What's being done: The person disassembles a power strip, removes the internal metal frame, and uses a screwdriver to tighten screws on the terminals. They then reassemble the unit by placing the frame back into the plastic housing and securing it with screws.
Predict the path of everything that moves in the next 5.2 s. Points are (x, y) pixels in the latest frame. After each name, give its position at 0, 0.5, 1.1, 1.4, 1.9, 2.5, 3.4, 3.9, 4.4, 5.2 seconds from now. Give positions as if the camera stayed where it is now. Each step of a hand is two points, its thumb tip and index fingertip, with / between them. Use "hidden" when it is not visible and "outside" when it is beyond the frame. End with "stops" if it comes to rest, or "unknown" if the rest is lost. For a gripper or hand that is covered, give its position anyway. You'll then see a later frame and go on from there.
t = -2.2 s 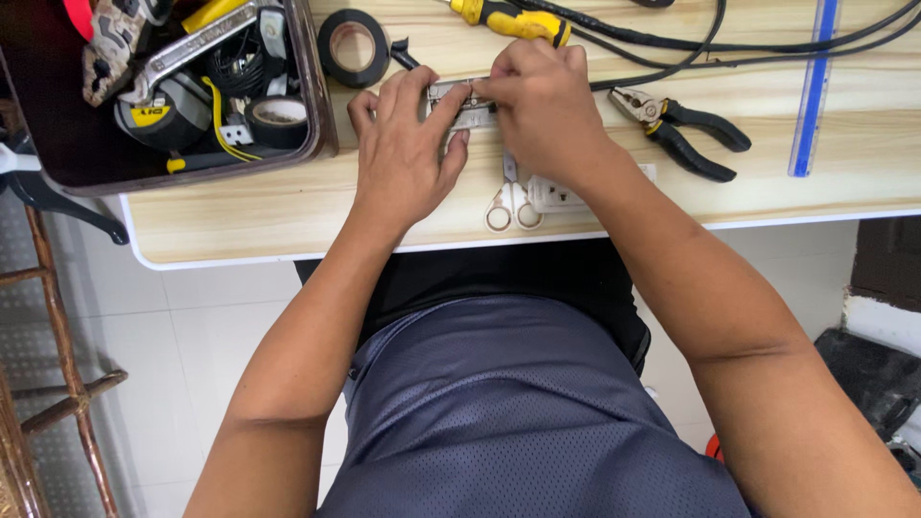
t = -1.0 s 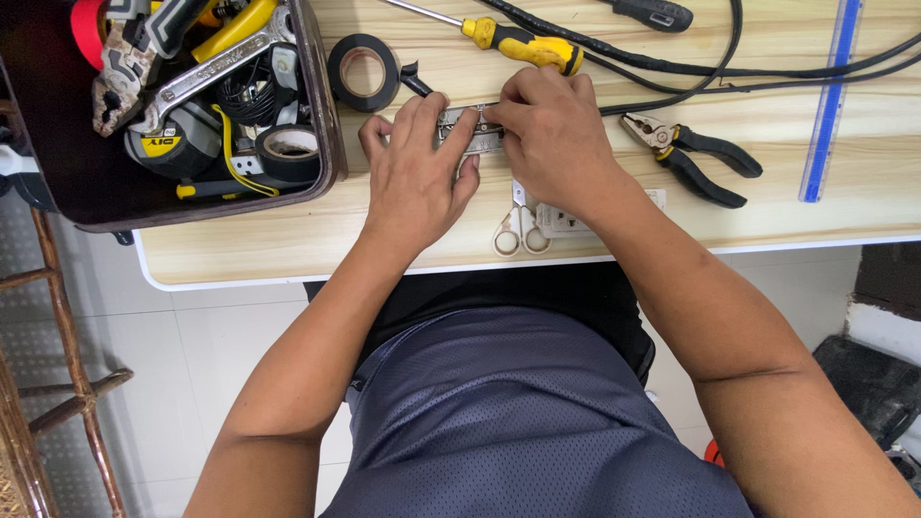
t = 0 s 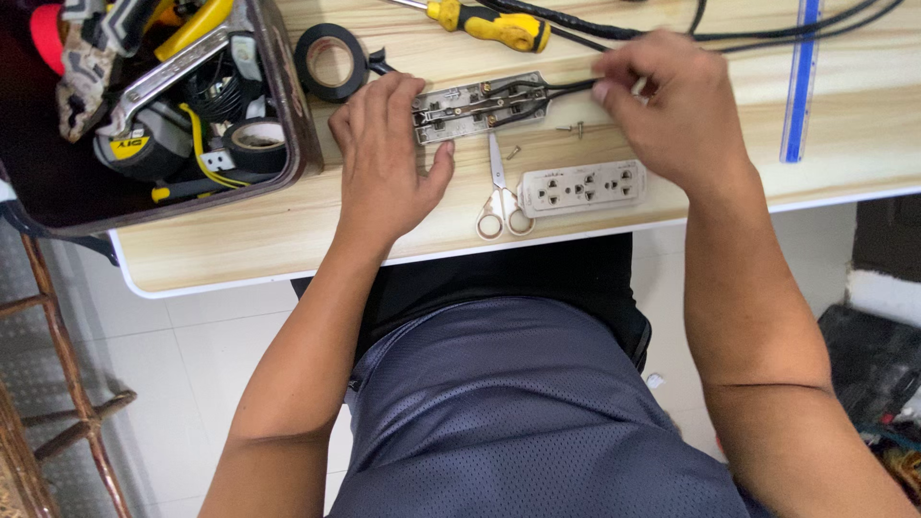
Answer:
white power strip cover: (583, 187) (583, 187) (583, 187) (583, 187) (583, 187) (583, 187) (583, 187) (583, 187) (583, 187) (561, 130)
left hand: (447, 149)/(417, 82) (445, 147)/(415, 78) (445, 146)/(432, 100) (444, 143)/(445, 127) (446, 144)/(456, 130) (447, 147)/(456, 131) (443, 149)/(455, 129) (442, 151)/(457, 127) (431, 147)/(430, 99) (438, 154)/(398, 59)
right hand: (606, 86)/(603, 69) (594, 118)/(587, 119) (556, 119)/(551, 117) (476, 117)/(470, 118) (472, 120)/(468, 122) (483, 133)/(473, 130) (486, 128)/(481, 126) (487, 133)/(473, 128) (590, 129)/(584, 98) (575, 172)/(585, 94)

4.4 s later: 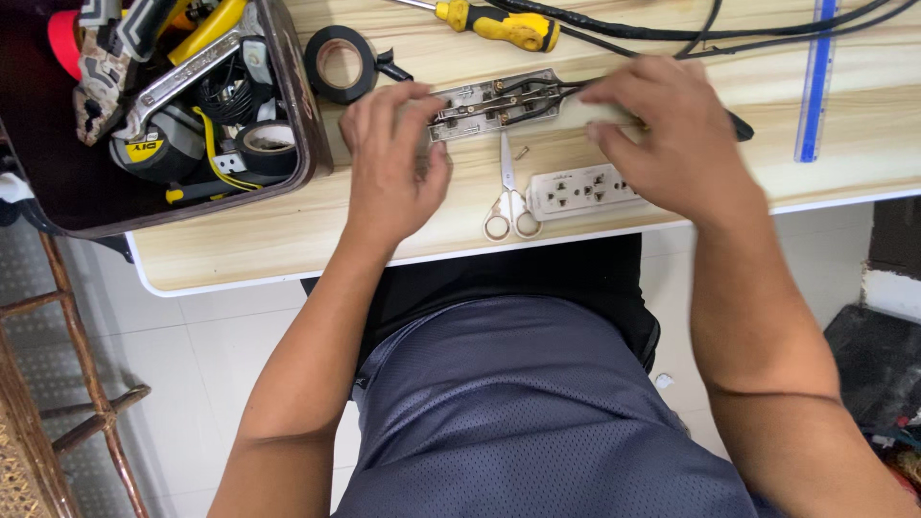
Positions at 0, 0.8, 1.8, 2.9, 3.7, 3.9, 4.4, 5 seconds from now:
white power strip cover: (589, 190) (570, 137) (527, 184) (485, 104) (489, 106) stops
power strip base with metal contacts: (494, 105) (494, 105) (494, 105) (482, 125) hidden hidden hidden hidden
left hand: (439, 150)/(439, 102) (446, 157)/(406, 64) (477, 219)/(467, 155) (457, 139)/(416, 42) (462, 143)/(446, 92) (462, 144)/(448, 96) (450, 150)/(416, 55) (451, 145)/(435, 88)
right hand: (600, 133)/(594, 101) (585, 176)/(596, 98) (670, 127)/(570, 141) (526, 119)/(509, 75) (529, 123)/(506, 72) (532, 126)/(503, 70) (535, 123)/(509, 75) (535, 125)/(508, 66)

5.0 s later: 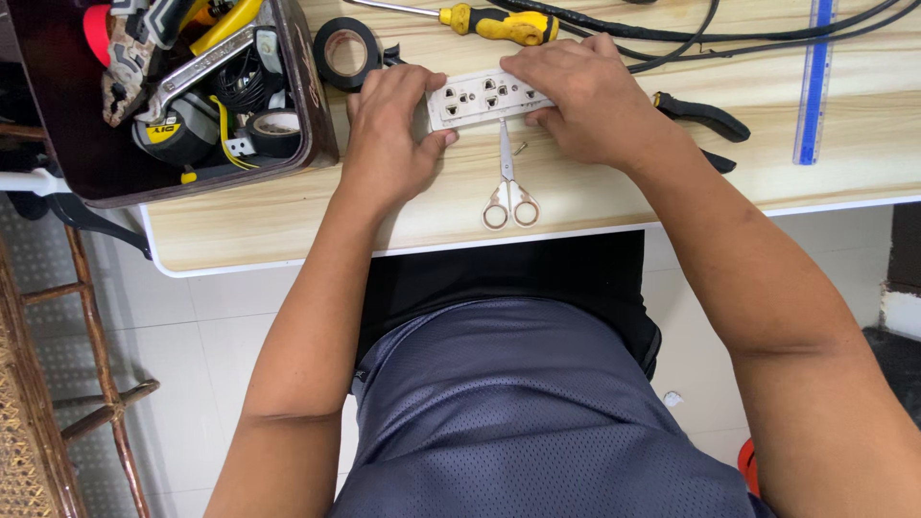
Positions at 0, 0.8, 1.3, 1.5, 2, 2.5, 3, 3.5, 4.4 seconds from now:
white power strip cover: (491, 95) (497, 93) (492, 100) (475, 116) (470, 127) stops
small white-handled scissors: (508, 183) (508, 183) (529, 178) (566, 176) (589, 172) stops
black power cord: (678, 52) (678, 52) (678, 52) (655, 65) (651, 62) stops
left hand: (454, 139)/(439, 84) (484, 133)/(478, 68) (476, 136)/(471, 75) (462, 154)/(452, 95) (470, 157)/(447, 111) (472, 162)/(444, 113) (473, 160)/(442, 113) (472, 161)/(443, 111) (469, 159)/(449, 118)
right hand: (535, 121)/(507, 64) (535, 124)/(505, 61) (515, 226)/(516, 206) (569, 218)/(563, 205) (613, 161)/(606, 155) (591, 132)/(592, 134) (559, 110)/(553, 78) (489, 129)/(474, 109) (506, 140)/(485, 127)

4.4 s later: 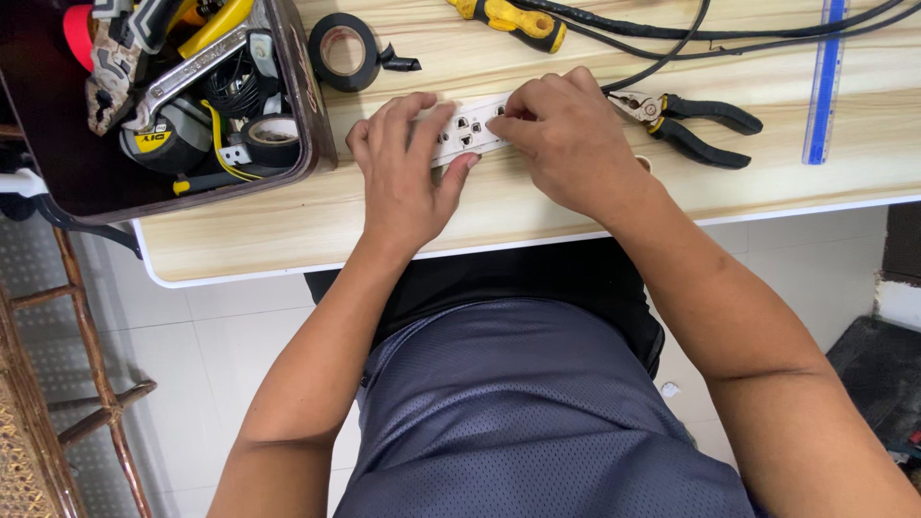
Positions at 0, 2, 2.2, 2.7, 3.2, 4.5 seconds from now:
black and yellow screwdriver: hidden (593, 34) (593, 36) (604, 75) (523, 112) (529, 117)
left hand: (474, 159)/(455, 116) (467, 186)/(477, 131) (468, 188)/(478, 131) (465, 189)/(490, 133) (459, 190)/(492, 139) (458, 190)/(474, 146)
right hand: (514, 139)/(492, 126) outside outside (695, 22)/outside (491, 126)/(499, 104) (504, 119)/(500, 92)

